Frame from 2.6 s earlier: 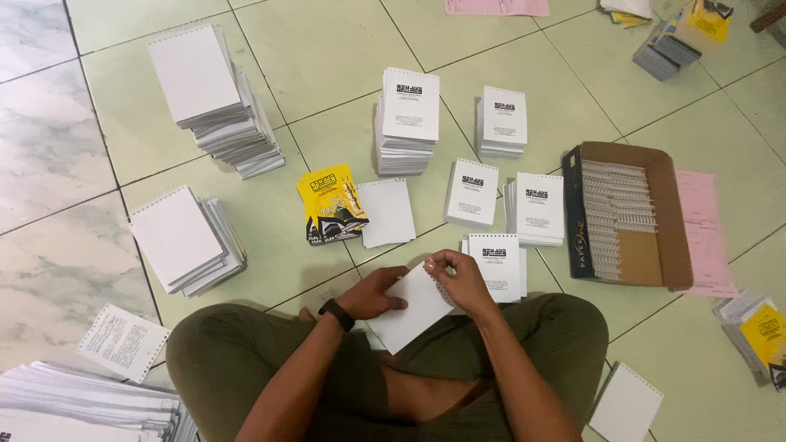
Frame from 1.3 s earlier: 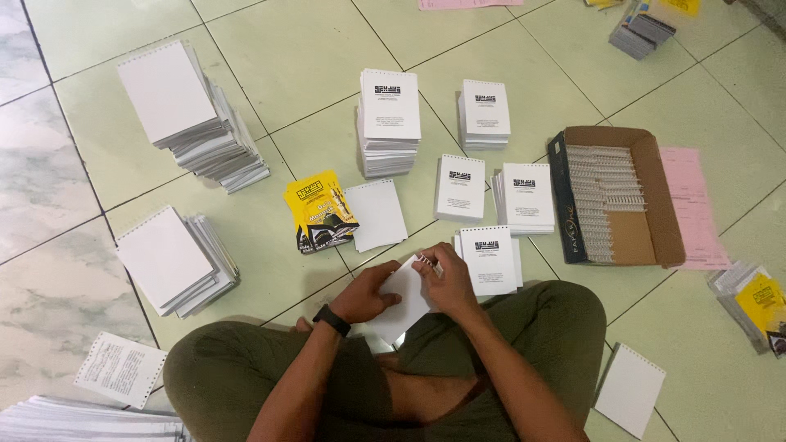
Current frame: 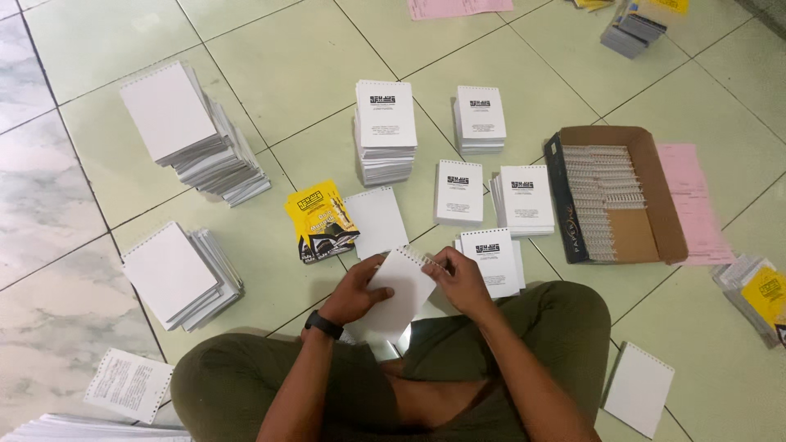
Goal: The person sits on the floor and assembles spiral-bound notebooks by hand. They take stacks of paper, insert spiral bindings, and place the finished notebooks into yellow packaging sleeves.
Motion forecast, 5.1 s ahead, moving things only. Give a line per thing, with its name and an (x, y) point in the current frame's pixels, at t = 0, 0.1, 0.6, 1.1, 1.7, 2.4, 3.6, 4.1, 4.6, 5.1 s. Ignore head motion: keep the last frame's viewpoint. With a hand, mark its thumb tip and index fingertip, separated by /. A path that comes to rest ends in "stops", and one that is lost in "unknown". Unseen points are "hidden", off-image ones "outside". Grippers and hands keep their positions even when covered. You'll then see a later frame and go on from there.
white spiral notebook with blank cover: (395, 295) (395, 294) (392, 293) (399, 306) (399, 308) (394, 297) (160, 267) stops
left hand: (395, 288)/(396, 269) (393, 287)/(393, 269) (385, 287)/(384, 269) (399, 300)/(402, 279) (404, 301)/(407, 280) (391, 297)/(389, 273) (168, 276)/(98, 281) (350, 306)/(362, 296) (375, 297)/(379, 291) (414, 278)/(405, 259)
right hand: (426, 267)/(432, 267) (421, 268)/(432, 264) (424, 269)/(433, 270) (417, 273)/(422, 271) (416, 273)/(415, 273) (412, 281)/(419, 279) (406, 292)/(408, 285) (409, 289)/(408, 283) (478, 258)/(512, 250) (477, 257)/(510, 247)

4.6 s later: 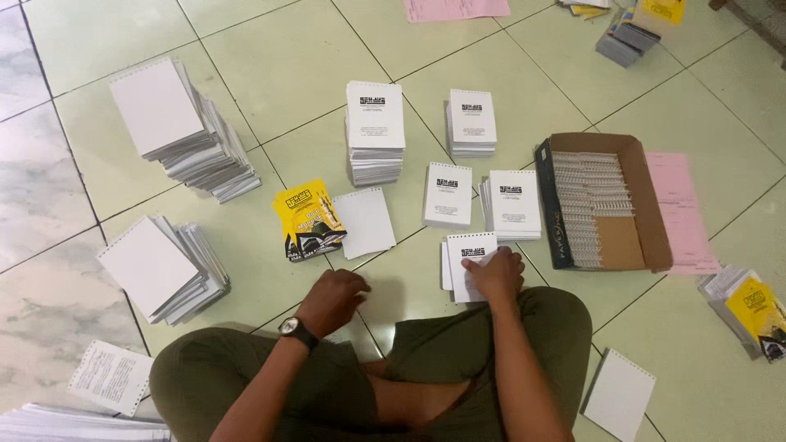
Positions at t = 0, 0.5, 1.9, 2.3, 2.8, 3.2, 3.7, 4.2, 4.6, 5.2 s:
punched page bundle with black logo: (474, 265) (471, 263) (396, 260) (298, 253) (277, 260) (277, 262) (281, 261) (276, 263) (279, 260) (287, 264)
white wire spiral binding: hidden hidden hidden hidden hidden hidden hidden (354, 305) (359, 298) (395, 292)
left hand: (360, 299)/(364, 292) (392, 281)/(383, 262) (397, 274)/(380, 255) (290, 252)/(279, 236) (265, 252)/(263, 247) (267, 254)/(264, 251) (272, 256)/(267, 249) (267, 254)/(265, 251) (270, 253)/(267, 248) (278, 256)/(275, 255)
right hand: (464, 262)/(499, 254) (463, 261)/(496, 251) (401, 285)/(404, 269) (366, 259)/(378, 244) (351, 312)/(355, 296) (366, 288)/(364, 284) (367, 300)/(362, 286) (342, 303)/(336, 296) (365, 296)/(366, 295) (409, 273)/(399, 287)

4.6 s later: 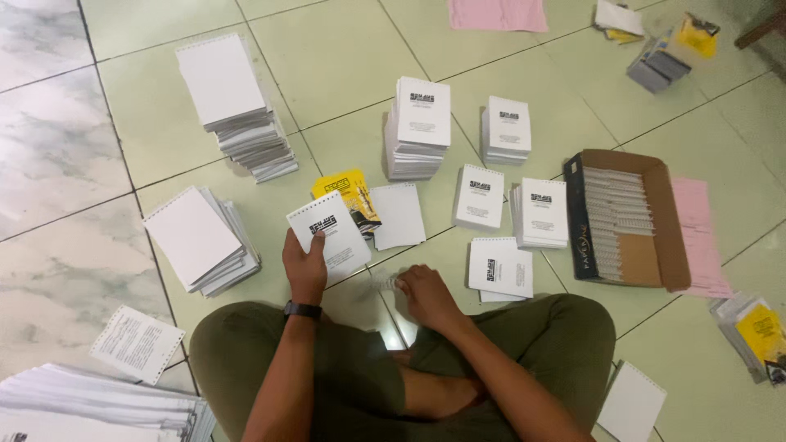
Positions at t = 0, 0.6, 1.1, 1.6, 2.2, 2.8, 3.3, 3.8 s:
punched page bundle with black logo: (329, 237) (337, 241) (358, 254) (339, 240) (302, 236) (327, 261) hidden hidden
yellow and black printed cover: (350, 198) (350, 198) (350, 198) (350, 198) (341, 199) (319, 235) (322, 242) (328, 246)
blank white cover sheet: (398, 215) (398, 215) (398, 215) (398, 215) (398, 215) (398, 215) (399, 210) (412, 196)
white wire spiral binding: (398, 284) (429, 282) (436, 284) (435, 260) hidden hidden (403, 310) (403, 310)
left hand: (318, 230)/(315, 225) (327, 234)/(324, 232) (352, 246)/(350, 229) (336, 234)/(321, 216) (290, 230)/(281, 221) (313, 227)/(309, 223) (323, 230)/(318, 228) (325, 229)/(318, 223)
right hand: (399, 283)/(398, 283) (440, 267)/(427, 280) (441, 269)/(426, 273) (440, 259)/(436, 253) (360, 217)/(375, 218) (353, 242)/(372, 220) (411, 223)/(418, 227) (426, 211)/(428, 210)

